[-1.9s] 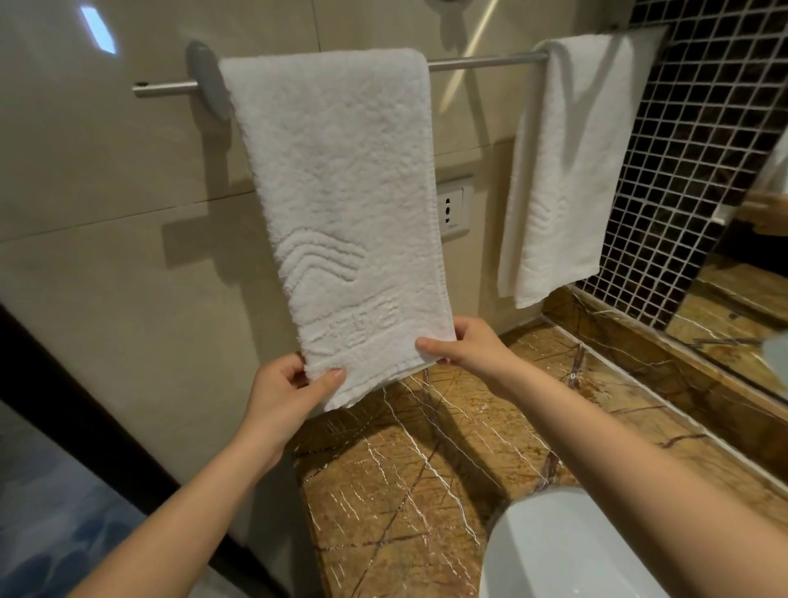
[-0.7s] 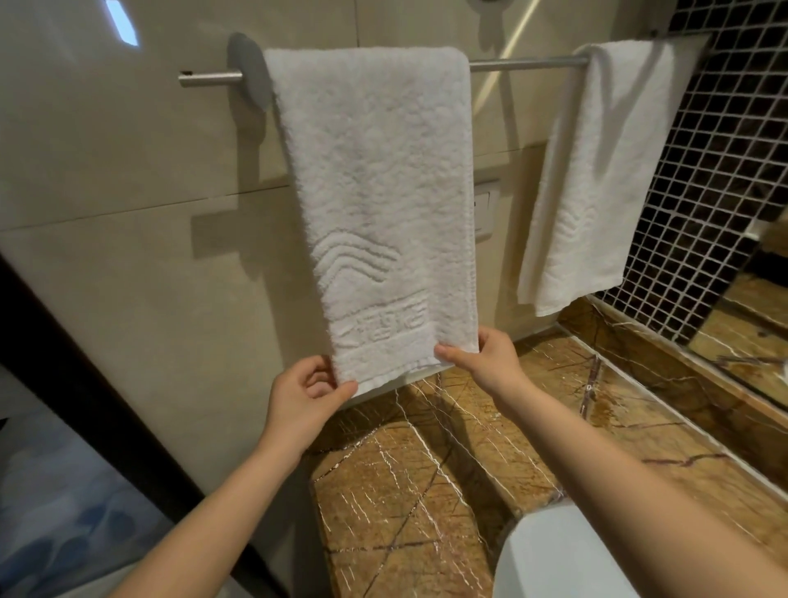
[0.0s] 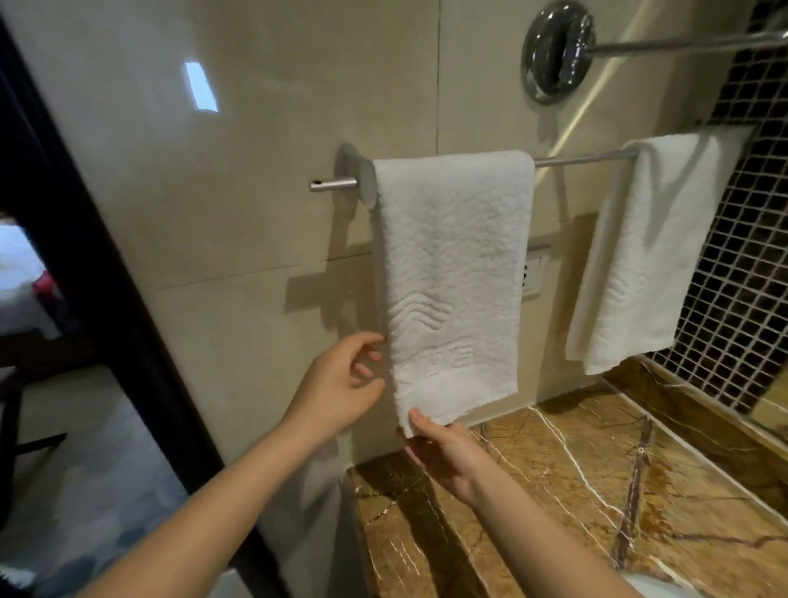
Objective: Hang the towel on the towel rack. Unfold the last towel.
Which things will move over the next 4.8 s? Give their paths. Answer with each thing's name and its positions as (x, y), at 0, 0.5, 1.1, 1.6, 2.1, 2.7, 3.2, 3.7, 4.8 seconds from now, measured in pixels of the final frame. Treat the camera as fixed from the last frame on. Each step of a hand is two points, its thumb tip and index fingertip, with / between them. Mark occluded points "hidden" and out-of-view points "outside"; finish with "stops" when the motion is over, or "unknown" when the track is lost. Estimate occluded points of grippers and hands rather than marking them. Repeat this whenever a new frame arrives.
white towel with embossed wave logo: (452, 286) (456, 295) (458, 288) (486, 282) (521, 274) (556, 270) (580, 258) (604, 208) (604, 208)
left hand: (379, 381)/(386, 341) (398, 190)/(409, 165) (416, 185)/(433, 149) (457, 180)/(477, 148) (498, 177)/(518, 146) (536, 174)/(559, 143) (553, 175)/(556, 146) (649, 31)/(594, 22) unknown
right hand: (405, 419)/(400, 418) (404, 422)/(402, 420) (421, 417)/(420, 417) (448, 409)/(449, 409) (482, 400)/(483, 399) (517, 389)/(517, 395) (551, 389)/(568, 409) (700, 70)/(757, 0) unknown

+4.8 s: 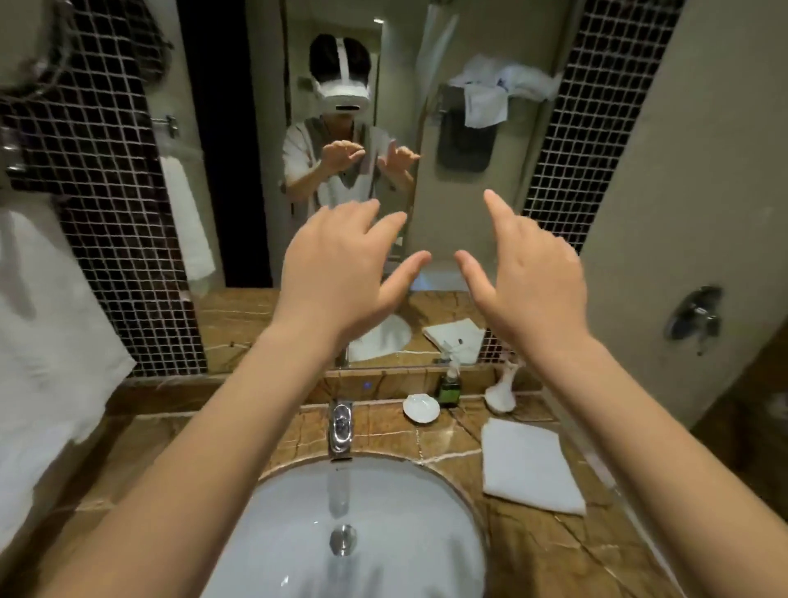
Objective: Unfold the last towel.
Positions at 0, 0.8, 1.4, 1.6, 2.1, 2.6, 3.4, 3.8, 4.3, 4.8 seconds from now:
plain white hand towel: (527, 466) (527, 466) (527, 466) (527, 466) (522, 464) (544, 429) (506, 422) (490, 484) outside outside
left hand: (423, 248)/(392, 219) (590, 353)/(566, 330) (533, 452)/(516, 440) (520, 474)/(509, 456) (529, 473)/(521, 438) (548, 422)/(548, 411) (459, 402)/(457, 387) (421, 469)/(406, 453) outside outside
right hand: (461, 251)/(493, 193) (614, 375)/(638, 337) (536, 462)/(539, 435) (533, 480)/(534, 458) (534, 480)/(533, 460) (550, 476)/(552, 436) (552, 399)/(562, 411) (527, 433)/(543, 446) (463, 591)/(491, 596) outside/(447, 597)

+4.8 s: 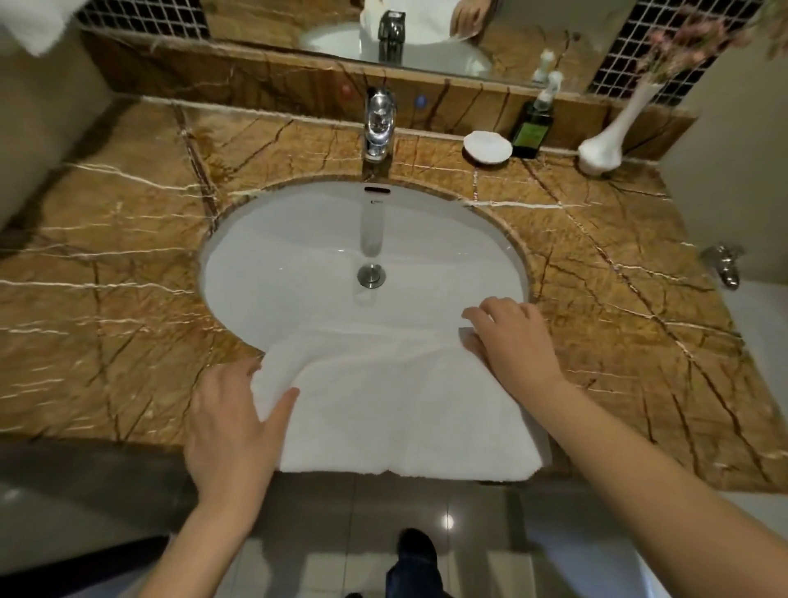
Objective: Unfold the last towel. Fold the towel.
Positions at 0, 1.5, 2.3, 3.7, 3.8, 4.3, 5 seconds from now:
plain white hand towel: (400, 404) (425, 395) (477, 405) (425, 420) (424, 420) (423, 419) (397, 405)
left hand: (291, 387)/(256, 364) (423, 382)/(430, 345) (483, 406)/(474, 368) (337, 377)/(332, 343) (335, 377)/(331, 353) (327, 355)/(325, 353) (211, 389)/(213, 338)
right hand: (482, 334)/(475, 320) (525, 381)/(520, 364) (560, 396)/(548, 355) (479, 385)/(478, 341) (484, 385)/(485, 340) (349, 357)/(333, 340) (302, 328)/(312, 338)

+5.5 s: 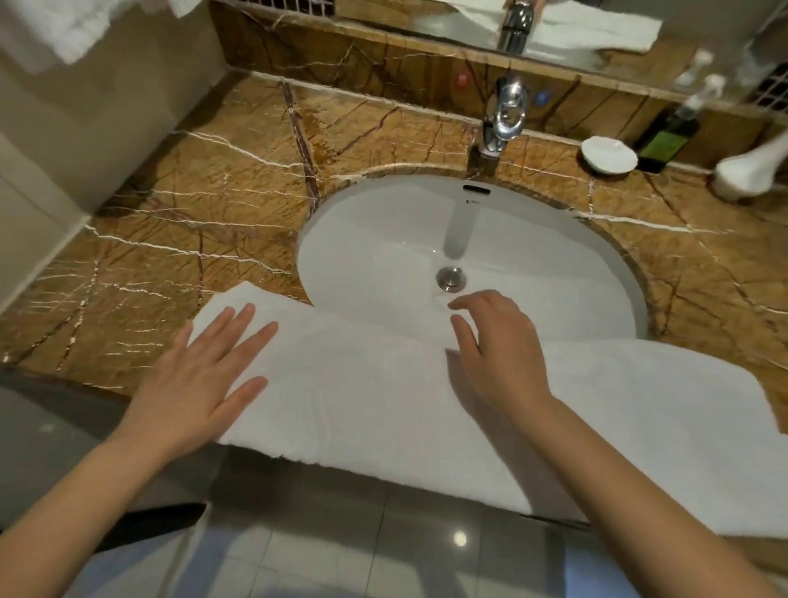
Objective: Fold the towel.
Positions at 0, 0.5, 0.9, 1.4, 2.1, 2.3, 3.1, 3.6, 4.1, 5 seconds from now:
plain white hand towel: (499, 417) (480, 421) (558, 452) (551, 451) (577, 452) (578, 454) (606, 457) (589, 456) (581, 442) (587, 442)
left hand: (261, 372)/(267, 321) (424, 400)/(421, 352) (526, 427)/(514, 382) (761, 506)/(754, 459) (765, 503)/(743, 483) (763, 502)/(743, 483) outside/(776, 484) (746, 422)/(705, 411) (709, 382)/(694, 377) (673, 370)/(641, 368)
right hand: (458, 314)/(452, 306) (589, 413)/(580, 369) (667, 457)/(668, 400) (780, 411)/outside outside outside outside (761, 433)/(770, 429) (753, 405)/(768, 403) (769, 377)/outside

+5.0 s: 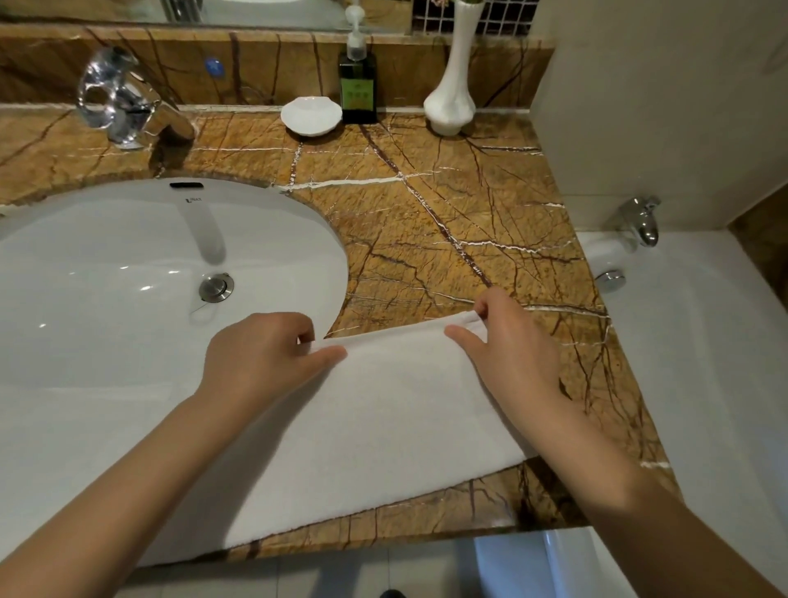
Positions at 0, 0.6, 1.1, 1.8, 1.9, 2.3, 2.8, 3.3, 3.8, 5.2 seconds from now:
plain white hand towel: (215, 462) (200, 466) (210, 466) (203, 473) (205, 468) (238, 461) (241, 451) (252, 484) (280, 489) (130, 483)
left hand: (336, 344)/(297, 353) (396, 408)/(399, 356) (357, 398)/(382, 359) (296, 387)/(279, 390) (290, 376)/(270, 377) (275, 369)/(263, 386) (254, 344)/(248, 362) (199, 423)/(188, 395) outside (106, 397)/(79, 388)
right hand: (447, 320)/(477, 311) (410, 401)/(416, 343) (497, 419)/(498, 362) (343, 381)/(352, 373) (349, 362)/(358, 367) (370, 350)/(375, 355) (378, 350)/(374, 342) (377, 431)/(379, 367) (390, 434)/(389, 373) (213, 387)/(220, 385)

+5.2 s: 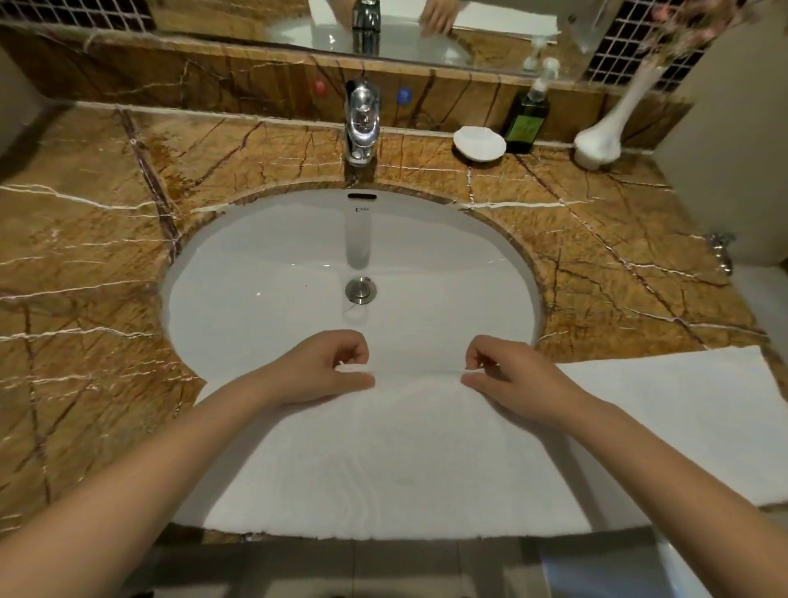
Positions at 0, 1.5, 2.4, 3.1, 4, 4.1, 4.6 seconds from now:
plain white hand towel: (474, 450) (453, 463) (501, 468) (501, 468) (548, 466) (559, 467) (541, 471)
left hand: (374, 381)/(355, 371) (260, 464)/(248, 430) (481, 477)/(455, 432) (247, 441)/(261, 485) (463, 523)/(473, 538) (459, 519)/(467, 531) (422, 533)/(425, 543)
right hand: (461, 377)/(475, 376) (365, 478)/(369, 412) (544, 439)/(542, 383) (425, 342)/(412, 332) (448, 403)/(466, 367) (445, 406)/(468, 369) (425, 420)/(431, 390)

